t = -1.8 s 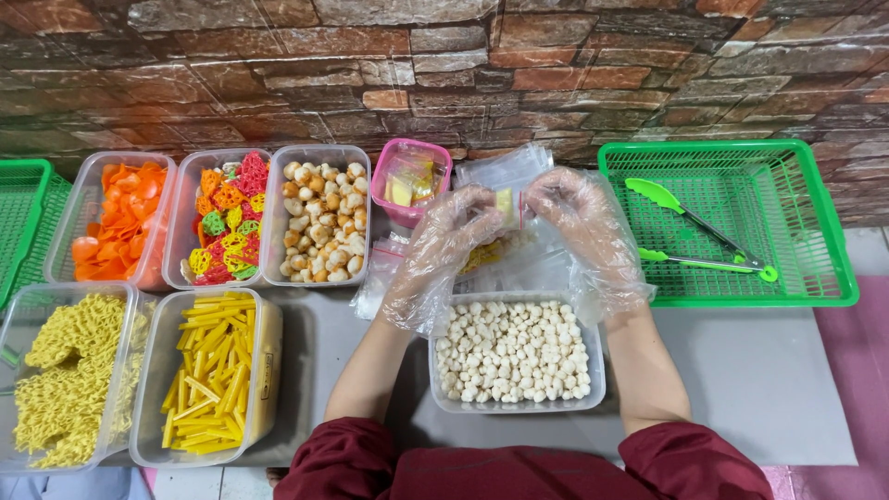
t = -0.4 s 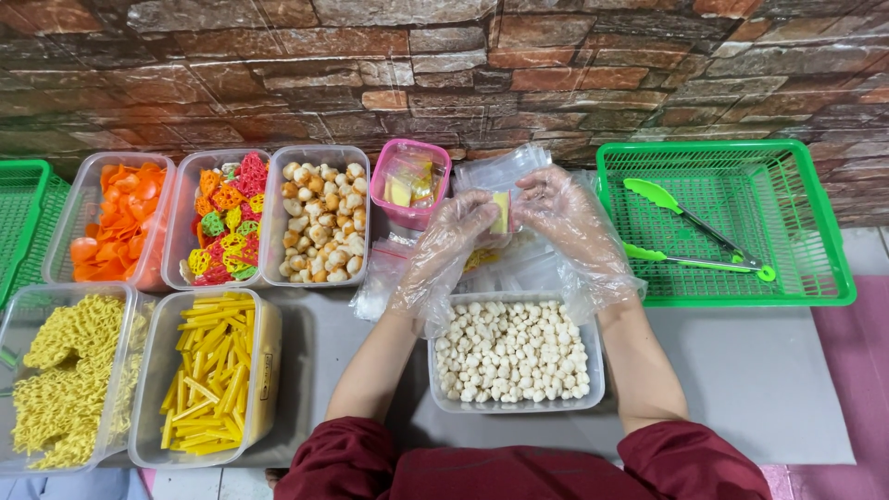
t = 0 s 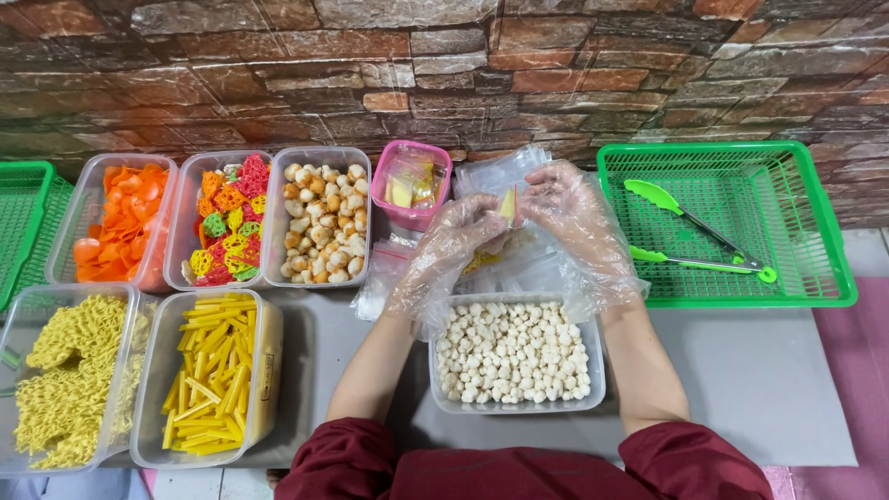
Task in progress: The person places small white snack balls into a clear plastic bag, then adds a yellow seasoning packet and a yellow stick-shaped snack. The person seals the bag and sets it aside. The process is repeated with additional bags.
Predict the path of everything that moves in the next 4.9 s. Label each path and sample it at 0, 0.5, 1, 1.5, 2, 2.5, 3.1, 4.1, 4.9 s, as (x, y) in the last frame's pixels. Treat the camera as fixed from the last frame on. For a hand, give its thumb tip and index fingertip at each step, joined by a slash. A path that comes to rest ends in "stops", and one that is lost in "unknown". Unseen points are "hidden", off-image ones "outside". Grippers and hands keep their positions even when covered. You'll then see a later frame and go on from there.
pale yellow seasoning packet: (507, 207) (507, 201) (504, 199) (507, 198) (508, 218) (591, 192) (555, 214) (519, 216) (506, 227)
left hand: (508, 226)/(508, 211) (515, 224)/(509, 205) (507, 210)/(506, 207) (506, 215)/(499, 197) (500, 224)/(500, 215) (488, 228)/(484, 205) (495, 225)/(495, 224) (492, 210)/(495, 214) (485, 206)/(490, 212)
right hand: (522, 208)/(532, 173) (522, 208)/(533, 171) (517, 204)/(519, 193) (500, 218)/(506, 173) (509, 228)/(506, 205) (597, 195)/(602, 178) (565, 204)/(564, 191) (531, 217)/(539, 205) (519, 226)/(531, 216)

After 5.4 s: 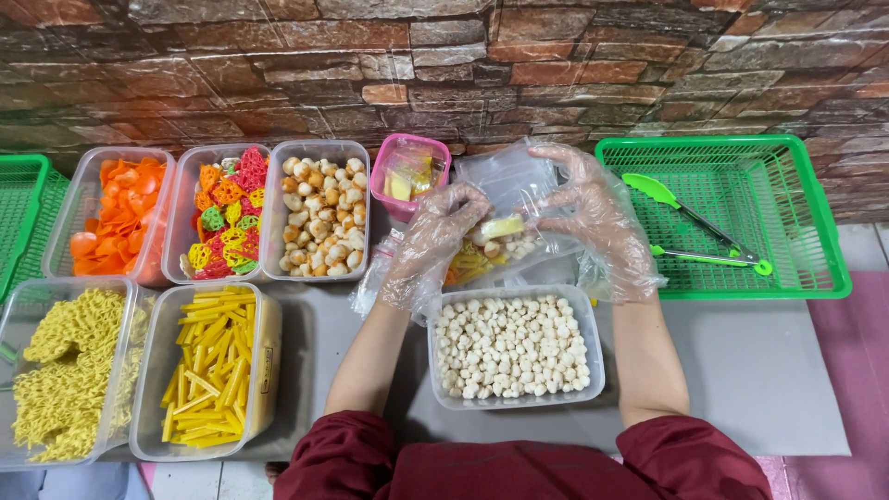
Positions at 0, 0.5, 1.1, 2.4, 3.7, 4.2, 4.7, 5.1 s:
clear bag of mixed snacks: (497, 250) (503, 252) (502, 250) (475, 233) (492, 227) stops
dark yellow oil packet: hidden hidden hidden hidden (413, 172) (432, 175) (503, 215) (502, 215)
left hand: (488, 204)/(492, 205) (496, 213)/(501, 214) (495, 209)/(499, 210) (456, 210)/(457, 202) (386, 184)/(390, 178) (414, 173)/(416, 165) (496, 219)/(491, 207) (492, 203)/(494, 206)
right hand: (525, 225)/(525, 211) (506, 233)/(505, 185) (525, 235)/(532, 217) (513, 206)/(499, 199) (414, 165)/(430, 162) (435, 148)/(441, 162) (515, 202)/(516, 203) (511, 197)/(506, 203)

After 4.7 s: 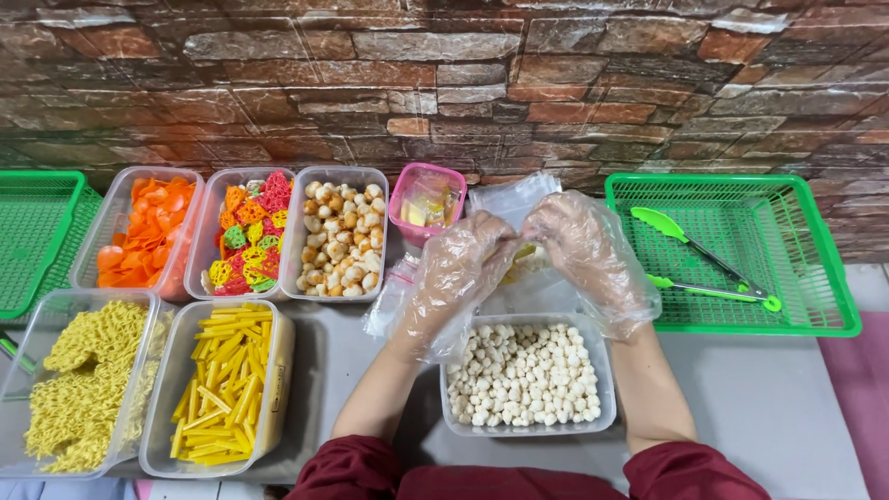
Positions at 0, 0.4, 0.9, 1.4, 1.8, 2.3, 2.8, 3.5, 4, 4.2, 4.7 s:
dark yellow oil packet: (521, 249) (520, 249) (516, 252) (511, 253) (522, 235) (527, 243) (517, 238) (519, 232) (517, 228) (522, 237) (516, 236)
left hand: (513, 252)/(509, 241) (510, 237)/(512, 239) (508, 237)/(510, 234) (505, 235)/(508, 232) (503, 233)/(505, 229) (528, 245)/(529, 242) (495, 230)/(509, 227) (513, 241)/(508, 220) (528, 245)/(529, 204) (512, 248)/(519, 226) (517, 240)/(506, 235)
right hand: (532, 236)/(533, 238) (529, 232)/(524, 237) (516, 240)/(517, 234) (515, 238)/(514, 238) (512, 251)/(510, 232) (531, 232)/(533, 224) (541, 253)/(530, 248) (554, 220)/(534, 202) (532, 229)/(528, 196) (534, 223)/(525, 199) (523, 242)/(518, 225)

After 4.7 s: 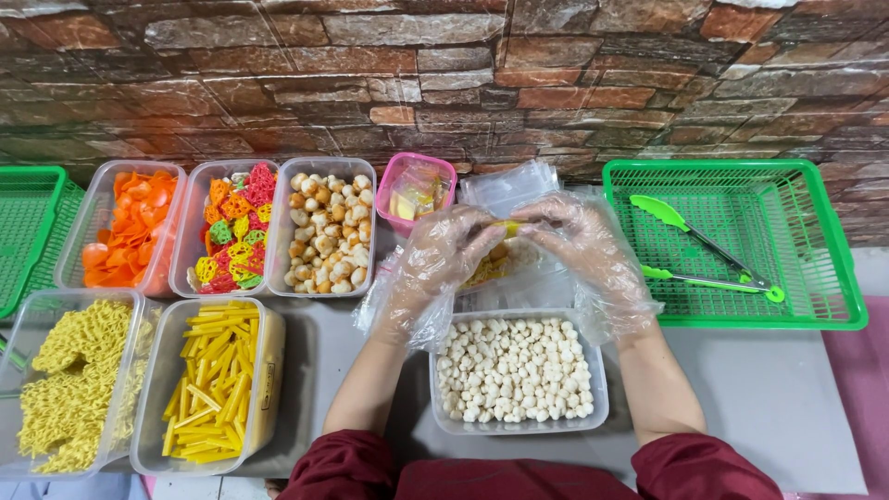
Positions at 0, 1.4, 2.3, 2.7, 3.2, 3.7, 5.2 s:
dark yellow oil packet: (507, 228) (518, 233) (511, 237) (508, 220) (511, 227) (506, 216) (557, 224)
left hand: (508, 233)/(497, 227) (503, 230)/(511, 220) (514, 233)/(513, 233) (511, 225)/(507, 215) (489, 212)/(507, 213) (500, 221)/(492, 195) (493, 238)/(498, 224)
right hand: (513, 235)/(509, 217) (524, 228)/(515, 219) (531, 228)/(510, 223) (511, 239)/(511, 206) (524, 228)/(517, 219) (532, 217)/(515, 188) (565, 225)/(564, 209)

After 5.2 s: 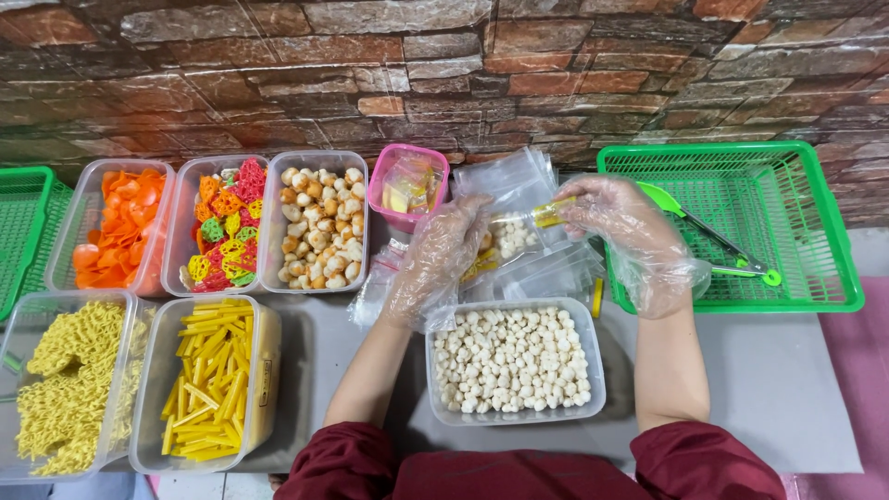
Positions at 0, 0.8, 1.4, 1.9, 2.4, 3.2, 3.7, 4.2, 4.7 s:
clear bag of mixed snacks: (503, 246) (489, 258) (493, 262) (496, 257) (497, 261) (495, 263) (505, 256) (496, 254) (458, 248)
dark yellow oil packet: (551, 212) (510, 240) (503, 248) (498, 247) (487, 258) (490, 256) (501, 242) (501, 242) hidden
left hand: (486, 229)/(491, 213) (491, 211)/(486, 213) (502, 223)/(494, 227) (493, 216)/(488, 221) (498, 218)/(492, 221) (499, 218)/(494, 221) (492, 238)/(503, 218) (469, 269)/(474, 246) (399, 203)/(400, 185)
right hand: (559, 213)/(558, 196) (521, 234)/(528, 217) (504, 243)/(521, 227) (519, 249)/(527, 229) (495, 261)/(498, 176) (500, 252)/(506, 238) (554, 221)/(555, 218) (565, 230)/(554, 218) (465, 195)/(443, 189)

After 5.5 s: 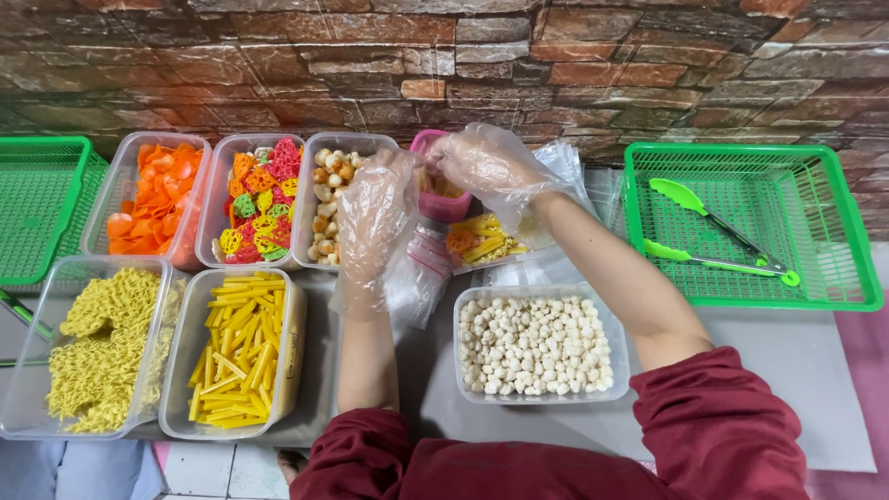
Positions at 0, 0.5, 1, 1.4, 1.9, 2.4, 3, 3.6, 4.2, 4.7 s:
red-brown seasoning packet: hidden hidden hidden hidden (449, 150) (470, 143) (521, 204) (523, 184) (518, 199) (522, 194)
left hand: (410, 179)/(417, 167) (419, 180)/(412, 161) (416, 186)/(414, 161) (418, 181)/(414, 163) (412, 167)/(410, 171) (450, 160)/(434, 144) (516, 203)/(507, 196) (534, 205)/(517, 192) (521, 216)/(518, 199) (524, 212)/(511, 207)
right hand: (442, 172)/(443, 172) (440, 169)/(423, 158) (438, 174)/(437, 163) (448, 161)/(456, 148) (452, 147)/(464, 151) (478, 126)/(479, 129) (523, 205)/(515, 194) (533, 192)/(537, 192) (532, 200)/(536, 186) (529, 202)/(531, 185)

